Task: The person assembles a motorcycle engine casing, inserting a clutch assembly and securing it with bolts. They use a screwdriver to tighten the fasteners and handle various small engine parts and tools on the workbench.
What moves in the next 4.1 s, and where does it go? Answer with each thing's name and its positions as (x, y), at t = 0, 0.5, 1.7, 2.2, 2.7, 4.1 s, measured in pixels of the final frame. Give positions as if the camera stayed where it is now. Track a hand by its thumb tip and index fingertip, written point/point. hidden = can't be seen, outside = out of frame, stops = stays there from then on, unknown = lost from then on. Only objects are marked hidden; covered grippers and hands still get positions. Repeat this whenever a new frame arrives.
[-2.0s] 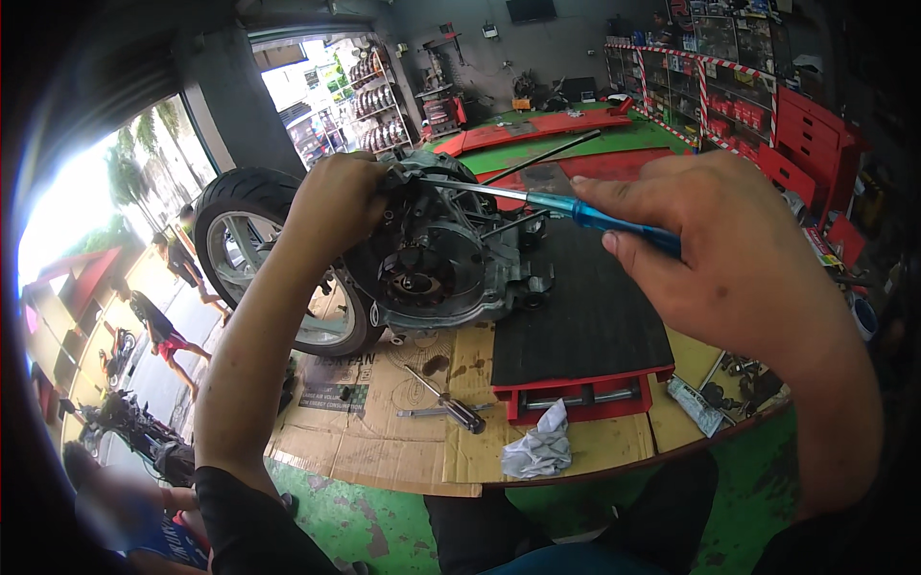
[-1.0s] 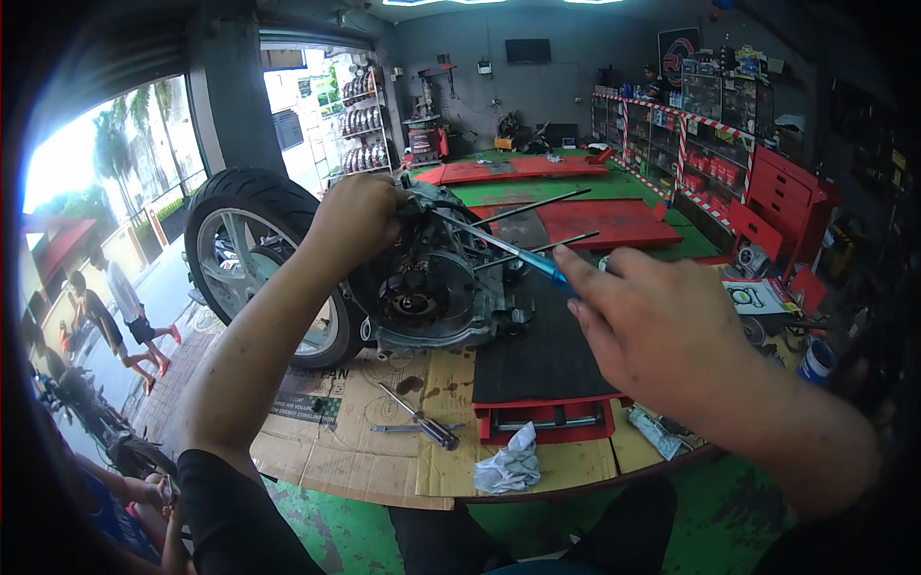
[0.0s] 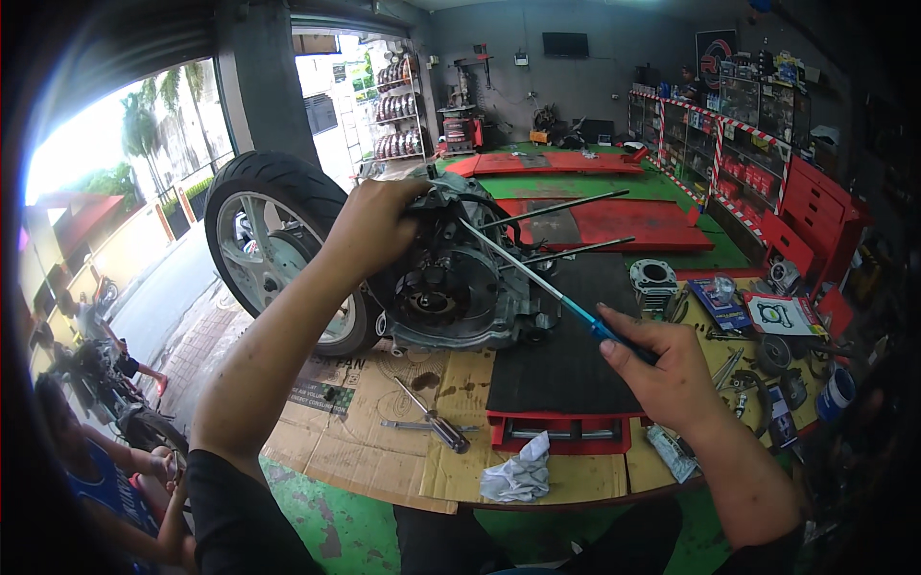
long blue-handled screwdriver: (564, 302) (547, 313) (550, 315) (563, 319) (568, 306) (627, 429)
left hand: (405, 219)/(427, 191) (403, 221)/(423, 197) (413, 213)/(439, 183) (412, 209)/(430, 185) (413, 212)/(426, 188) (423, 263)/(411, 203)
right hand: (604, 348)/(600, 311) (584, 362)/(584, 323) (572, 372)/(582, 342) (590, 376)/(599, 342) (597, 350)/(598, 313) (678, 429)/(672, 418)

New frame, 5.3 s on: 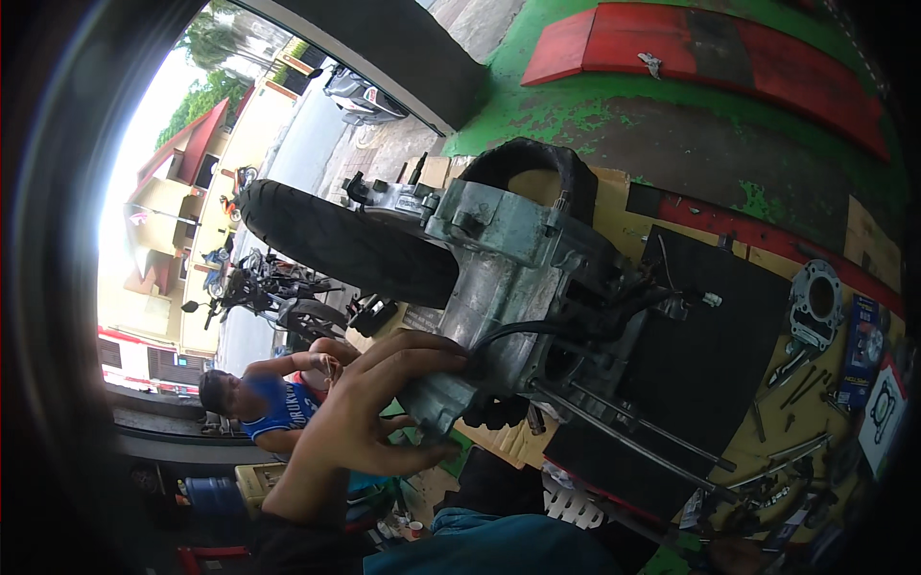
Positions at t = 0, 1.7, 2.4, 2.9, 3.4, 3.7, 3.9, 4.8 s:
long blue-handled screwdriver: hidden (796, 494) (810, 456) (764, 512) stops
round black stator with copper coils: (497, 411) (497, 411) (497, 411) (497, 411) (507, 392) (509, 404) (526, 416) (522, 460)
left hand: (448, 432)/(456, 353) (441, 364)/(414, 288) (413, 379)/(395, 318) (492, 367)/(462, 314) (482, 383)/(468, 347) (476, 378)/(464, 338) (483, 380)/(481, 340) (487, 367)/(494, 344)
right hand: (695, 567)/(708, 547) (753, 551)/(782, 533) (801, 485)/(813, 472) (553, 476)/(560, 465) (519, 393)/(542, 360) (516, 405)/(535, 377) (530, 415)/(549, 382) (528, 459)/(522, 412)

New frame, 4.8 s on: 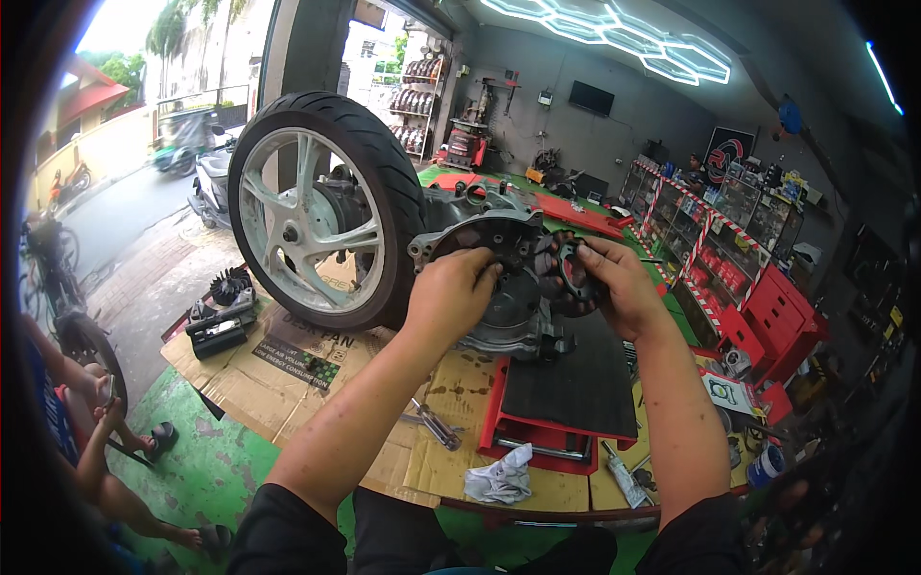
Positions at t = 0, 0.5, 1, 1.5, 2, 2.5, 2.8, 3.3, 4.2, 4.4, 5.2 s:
round black stator with copper coils: (566, 273) (495, 302) (492, 305) (487, 299) (488, 300) (492, 298) (492, 298) (496, 300) (539, 314) (543, 312) (504, 307)
left hand: (495, 267)/(490, 264) (471, 275)/(488, 252) (474, 294)/(472, 265) (462, 303)/(467, 270) (475, 273)/(474, 248) (483, 258)/(484, 244) (484, 258)/(487, 244) (490, 262)/(490, 242) (501, 273)/(493, 246) (493, 256)/(487, 244) (507, 233)/(505, 246)
right hand: (579, 248)/(556, 246) (509, 282)/(510, 268) (497, 305)/(507, 277) (517, 285)/(516, 271) (509, 270)/(504, 266) (511, 274)/(509, 262) (512, 276)/(508, 264) (489, 311)/(505, 276) (555, 316)/(533, 282) (564, 314)/(529, 282) (472, 331)/(519, 280)

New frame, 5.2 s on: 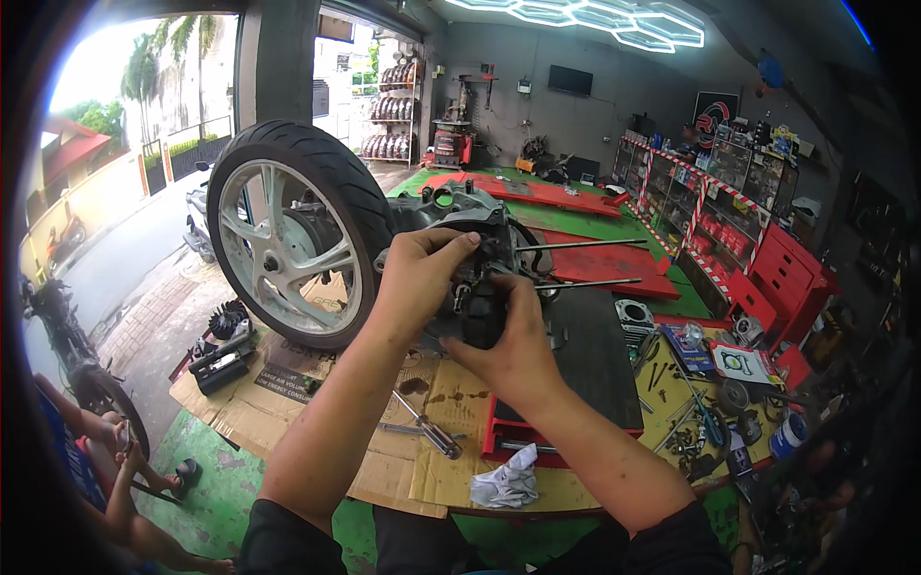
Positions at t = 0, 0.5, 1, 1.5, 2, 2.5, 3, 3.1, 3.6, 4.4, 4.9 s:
round black stator with copper coils: (481, 312) (461, 314) (453, 308) (469, 303) (470, 296) (472, 293) (473, 289) stops
left hand: (474, 235)/(477, 247) (474, 248)/(473, 250) (460, 257)/(458, 256) (441, 316)/(441, 282) (446, 296)/(441, 265) (451, 293)/(442, 267) (446, 283)/(435, 263) (446, 279)/(435, 259) (443, 277)/(433, 258) (439, 285)/(421, 257) (448, 268)/(434, 234)
right hand: (453, 340)/(495, 282) (433, 340)/(480, 282) (427, 336)/(459, 278) (462, 332)/(493, 281) (488, 300)/(501, 281) (500, 289)/(508, 278) (501, 278)/(506, 263) (499, 284)/(506, 263) (500, 285)/(510, 261) (499, 294)/(548, 271) (502, 290)/(538, 278)

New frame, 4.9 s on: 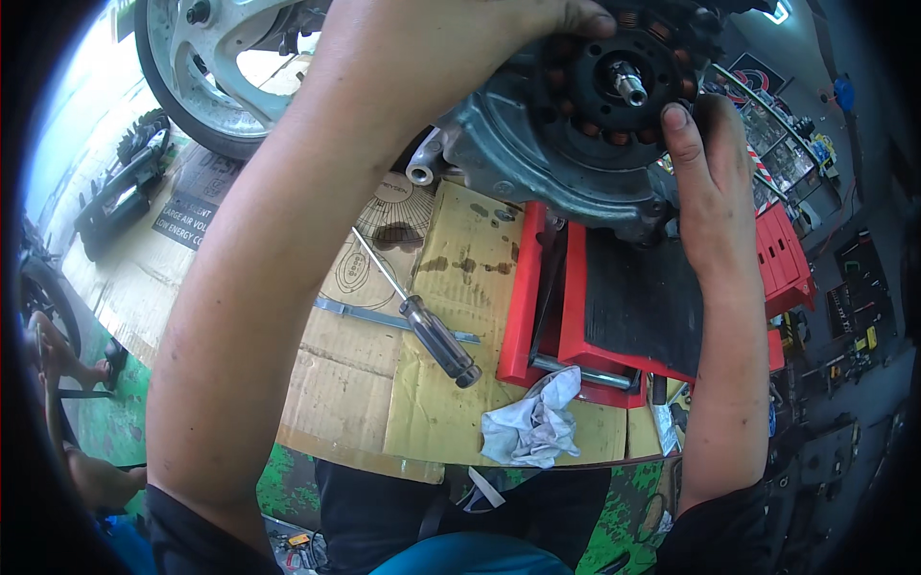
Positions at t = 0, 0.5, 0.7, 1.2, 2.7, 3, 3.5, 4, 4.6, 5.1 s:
round black stator with copper coils: (616, 78) (614, 76) (615, 78) (617, 78) (619, 83) (612, 84) (611, 84) (676, 101) (676, 101) hidden
left hand: (594, 19)/outside (577, 35)/outside (576, 39)/outside (581, 40)/outside (548, 48)/outside (536, 56)/outside (538, 70)/outside (441, 23)/outside (308, 361)/(300, 345) (308, 358)/(292, 333)
right hand: (663, 109)/(681, 121) (658, 108)/(676, 108) (652, 113)/(682, 119) (655, 105)/(682, 122) (637, 124)/(675, 120) (626, 127)/(672, 121) (618, 134)/(672, 114) (702, 221)/(751, 164) (748, 406)/(743, 421) (711, 378)/(715, 373)

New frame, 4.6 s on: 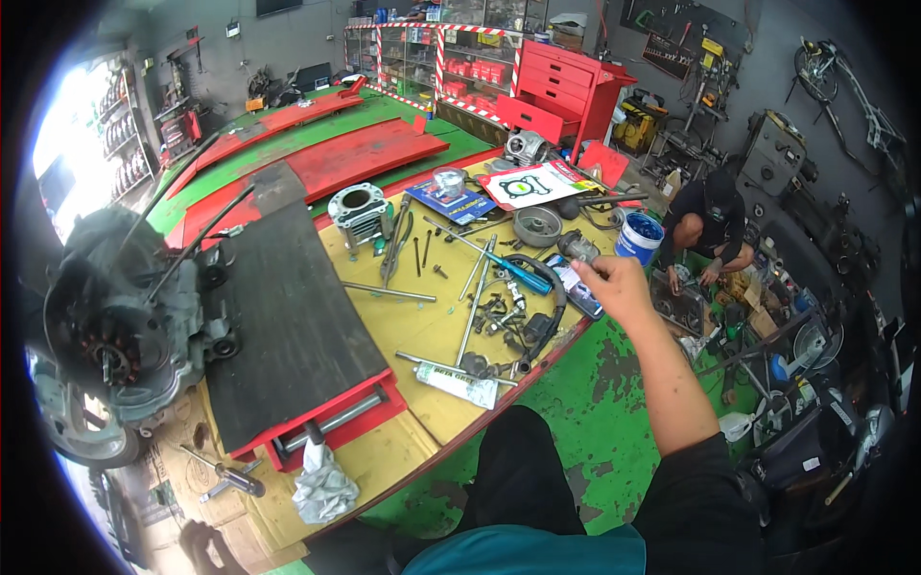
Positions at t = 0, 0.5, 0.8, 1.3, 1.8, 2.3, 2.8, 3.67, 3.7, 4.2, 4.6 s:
long blue-handled screwdriver: (499, 262) (499, 262) (499, 262) (489, 254) (464, 279) (466, 287) (466, 287) (433, 298) (432, 301) (435, 301) (440, 312)
left hand: (213, 532)/(205, 528) (230, 529)/(213, 523) (230, 529)/(212, 523) (230, 531)/(213, 524) (227, 530)/(212, 523) (225, 530)/(208, 527) (504, 378)/(519, 339) (456, 365)/(471, 349) (457, 366)/(471, 350) (485, 389)/(479, 355) (487, 397)/(480, 358)
right hand: (575, 265)/(591, 277) (527, 270)/(534, 258) (520, 283)/(528, 262) (522, 274)/(518, 260) (483, 295)/(471, 261) (502, 266)/(486, 242) (536, 286)/(530, 268) (520, 241)/(519, 239) (519, 241)/(518, 239) (512, 240)/(514, 234) (512, 285)/(514, 274)

